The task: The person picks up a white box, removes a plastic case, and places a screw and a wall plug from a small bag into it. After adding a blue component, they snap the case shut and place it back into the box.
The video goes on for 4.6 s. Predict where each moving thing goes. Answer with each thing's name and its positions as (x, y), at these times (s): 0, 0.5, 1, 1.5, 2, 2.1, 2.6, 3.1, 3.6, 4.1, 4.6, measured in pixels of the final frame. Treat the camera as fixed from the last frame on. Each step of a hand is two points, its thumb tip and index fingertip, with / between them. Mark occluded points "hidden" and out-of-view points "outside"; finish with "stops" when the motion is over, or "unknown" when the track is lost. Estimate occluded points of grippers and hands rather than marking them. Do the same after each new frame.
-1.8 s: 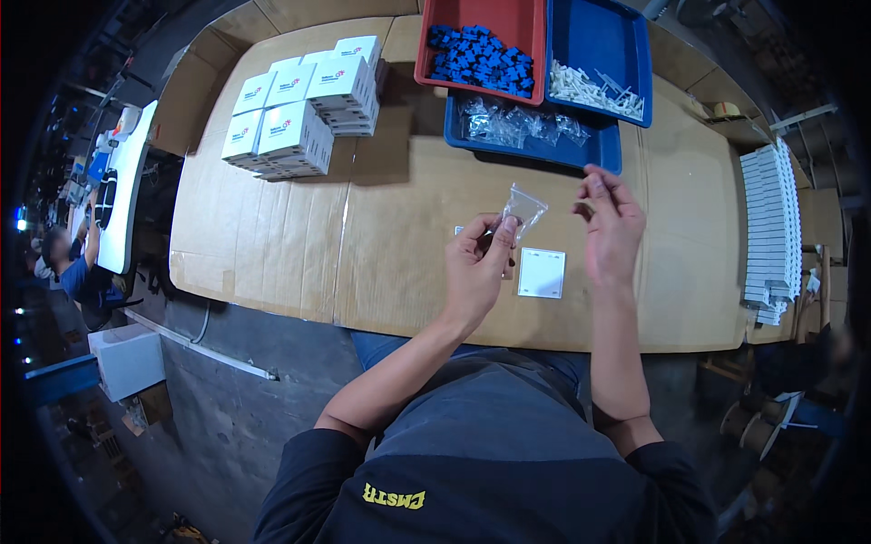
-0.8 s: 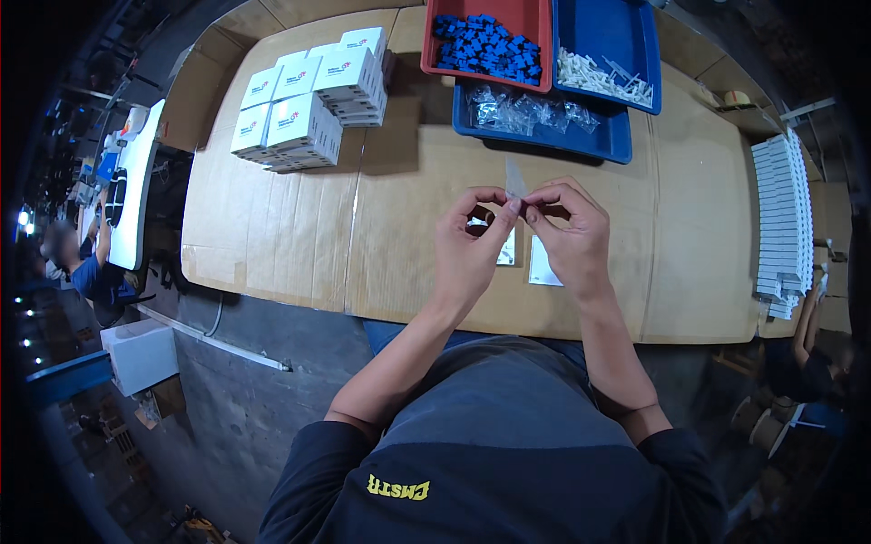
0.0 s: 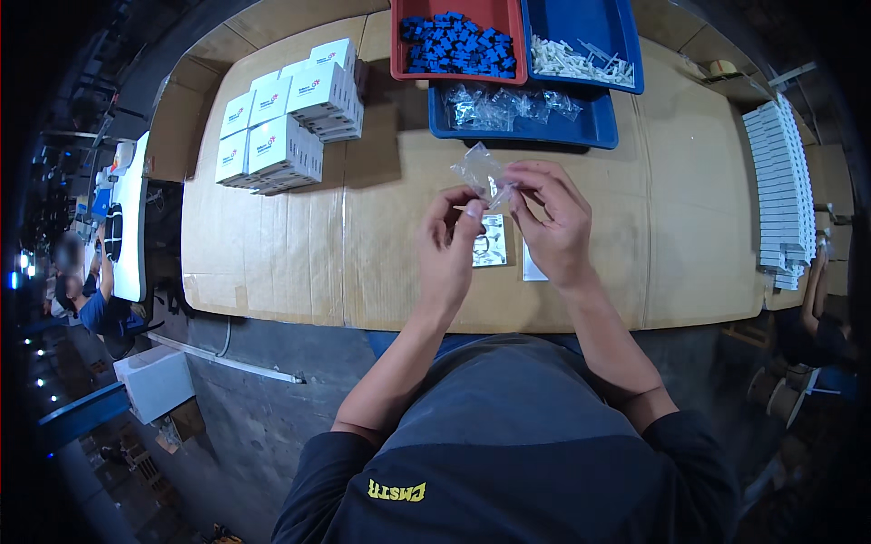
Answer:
small clear plastic zip bag: (483, 177) (485, 192) (491, 215) (494, 218) (504, 257) (511, 257) (513, 264) (476, 262) (480, 274) (479, 271) (485, 247)
left hand: (478, 202)/(484, 200) (490, 203)/(462, 173) (502, 234)/(496, 192) (503, 224)/(501, 216) (489, 215)/(527, 234) (496, 212)/(534, 239) (504, 223)/(530, 241) (466, 229)/(495, 252) (475, 247)/(497, 264) (472, 243)/(497, 259) (462, 213)/(503, 232)
right hand: (513, 190)/(511, 177) (513, 189)/(515, 161) (506, 203)/(504, 174) (523, 196)/(510, 189) (541, 185)/(525, 233) (546, 180)/(521, 227) (530, 236)/(499, 258) (613, 74)/(608, 68) (600, 69)/(594, 66) (598, 66)/(594, 58) (613, 54)/(608, 47)

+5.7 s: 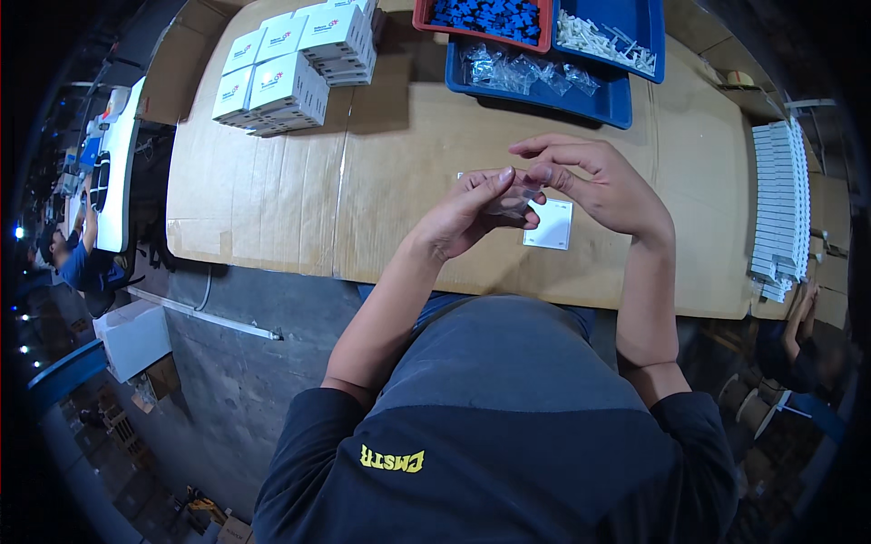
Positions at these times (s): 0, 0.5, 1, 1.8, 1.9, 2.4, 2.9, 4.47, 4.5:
small clear plastic zip bag: (512, 199) (500, 209) (485, 208) (497, 189) (512, 190) (504, 203) (508, 204) (471, 198) (470, 197)
left hand: (501, 165)/(533, 185) (488, 176)/(526, 198) (473, 182)/(512, 198) (478, 158)/(518, 171) (491, 157)/(529, 173) (494, 167)/(518, 182) (495, 164)/(523, 182) (452, 175)/(479, 180) (451, 175)/(478, 180)
right hand: (542, 172)/(529, 169) (566, 103)/(568, 107) (595, 24)/(590, 17) (546, 149)/(542, 140) (541, 167)/(538, 157) (516, 185)/(507, 190) (509, 185)/(502, 194) (642, 42)/(640, 33) (645, 44)/(643, 36)

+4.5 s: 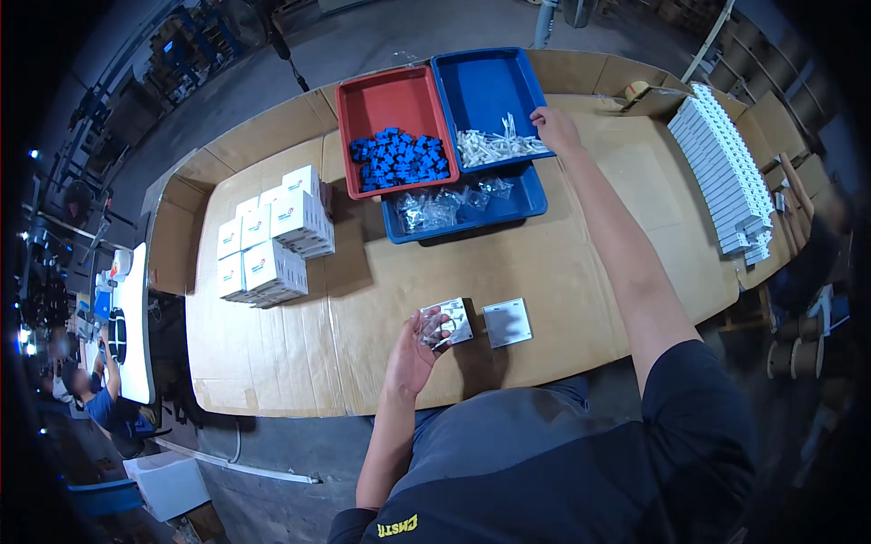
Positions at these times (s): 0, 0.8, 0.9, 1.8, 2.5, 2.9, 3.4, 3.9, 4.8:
small clear plastic zip bag: (433, 326) (433, 329) (434, 330) (440, 322) (473, 300) (466, 311) (460, 328) (459, 323) (446, 336)
thin metal screw: hidden hidden hidden hidden (502, 247) (464, 295) hidden hidden hidden
left hand: (412, 314)/(436, 310) (412, 316)/(434, 311) (413, 316)/(435, 312) (423, 307)/(448, 304) (448, 280)/(486, 279) (445, 290)/(479, 290) (446, 298)/(475, 300) (445, 298)/(470, 296) (424, 325)/(456, 323)
right hand: (536, 121)/(532, 115) (522, 138)/(524, 131) (525, 130)/(527, 124) (529, 136)/(530, 138) (507, 246)/(504, 237) (479, 294)/(472, 287) (466, 315)/(469, 317) (460, 319)/(461, 322) (481, 144)/(485, 139)

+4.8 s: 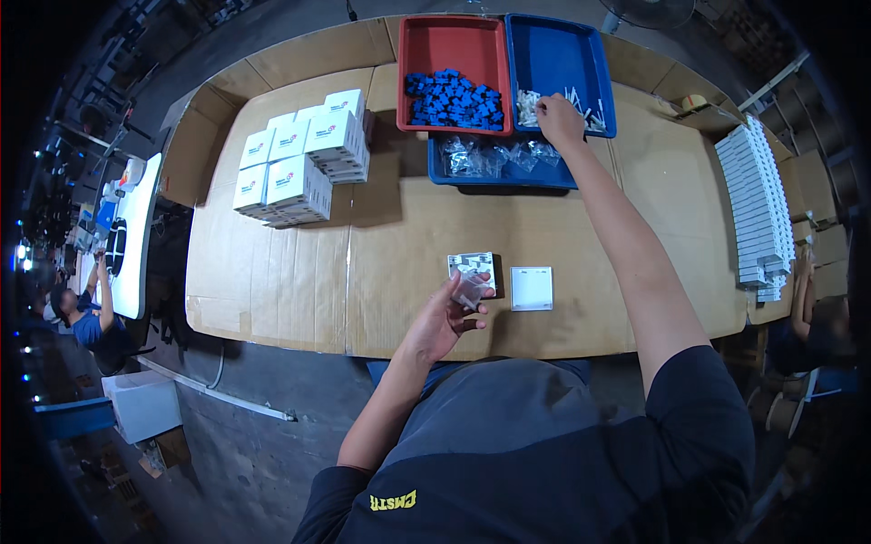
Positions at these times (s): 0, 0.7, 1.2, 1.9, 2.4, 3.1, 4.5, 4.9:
small clear plastic zip bag: (471, 288) (456, 272) (480, 260) (484, 269) (487, 294) (475, 283) (480, 274) (476, 282)
white plastic wall plug: hidden (552, 101) (493, 239) hidden hidden hidden hidden hidden
left hand: (451, 272)/(483, 278) (428, 256)/(465, 256) (462, 238)/(492, 242) (470, 247)/(495, 255) (480, 273)/(502, 278) (466, 270)/(487, 266) (464, 258)/(491, 259) (457, 260)/(487, 262)
right hand: (537, 109)/(542, 105) (562, 102)/(559, 98) (502, 234)/(499, 228) (487, 253)/(475, 259) (494, 280)/(471, 281) (572, 121)/(576, 122) (496, 262)/(493, 253) (489, 269)/(486, 265)

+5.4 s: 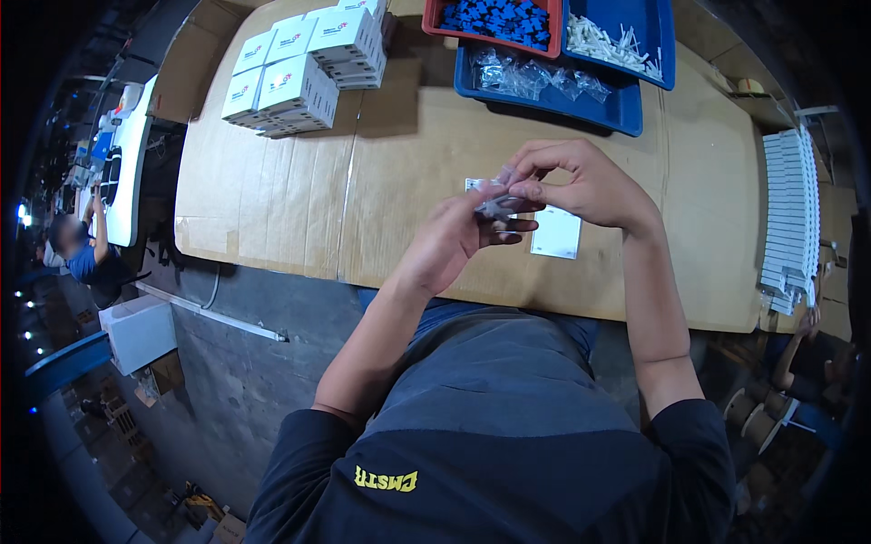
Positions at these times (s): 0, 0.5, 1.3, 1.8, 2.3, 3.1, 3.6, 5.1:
small clear plastic zip bag: (499, 199) (511, 185) (482, 184) (484, 196) (497, 201) (510, 186) (493, 186) (494, 195)
left hand: (475, 176)/(518, 189) (503, 188)/(501, 176) (466, 177)/(464, 172) (481, 188)/(481, 182) (485, 191)/(488, 187) (480, 182)/(481, 177) (464, 181)/(466, 179) (486, 202)/(485, 178)
right hand: (518, 193)/(516, 191) (518, 184)/(520, 144) (502, 178)/(496, 168) (502, 185)/(498, 177) (510, 193)/(506, 187) (518, 198)/(515, 166) (497, 202)/(493, 166) (514, 206)/(508, 184)

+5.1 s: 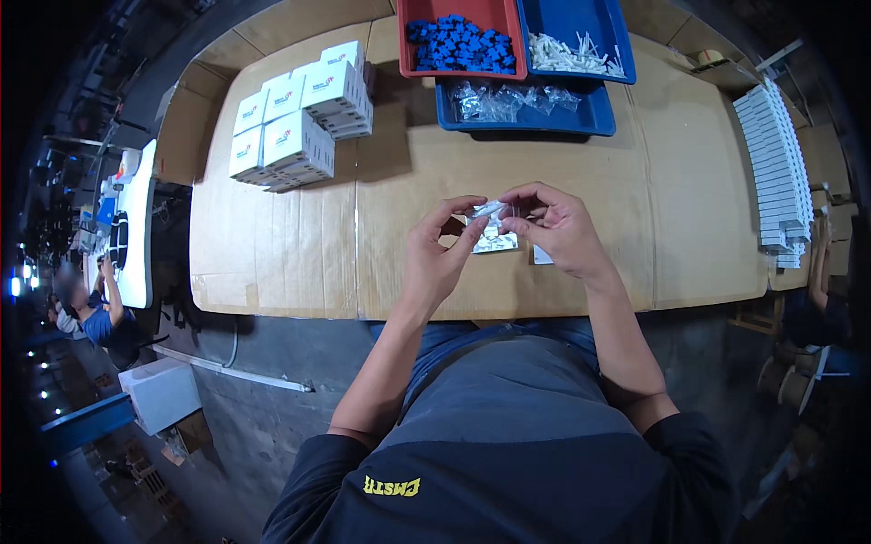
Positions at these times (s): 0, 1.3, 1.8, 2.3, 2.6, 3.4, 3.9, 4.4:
small clear plastic zip bag: (490, 215) (492, 235) (490, 241) (493, 239) (497, 239) stops
left hand: (485, 223)/(480, 202) (474, 237)/(474, 229) (483, 264)/(477, 242) (478, 263)/(480, 238) (482, 265)/(482, 241) (485, 270)/(488, 242) (503, 262)/(478, 209) (502, 262)/(474, 212)
right hand: (510, 222)/(501, 203) (506, 230)/(508, 226) (509, 235)/(512, 231) (513, 235)/(512, 232) (525, 226)/(516, 224) (529, 214)/(524, 213) (498, 40)/(502, 31) (495, 37)/(499, 28)

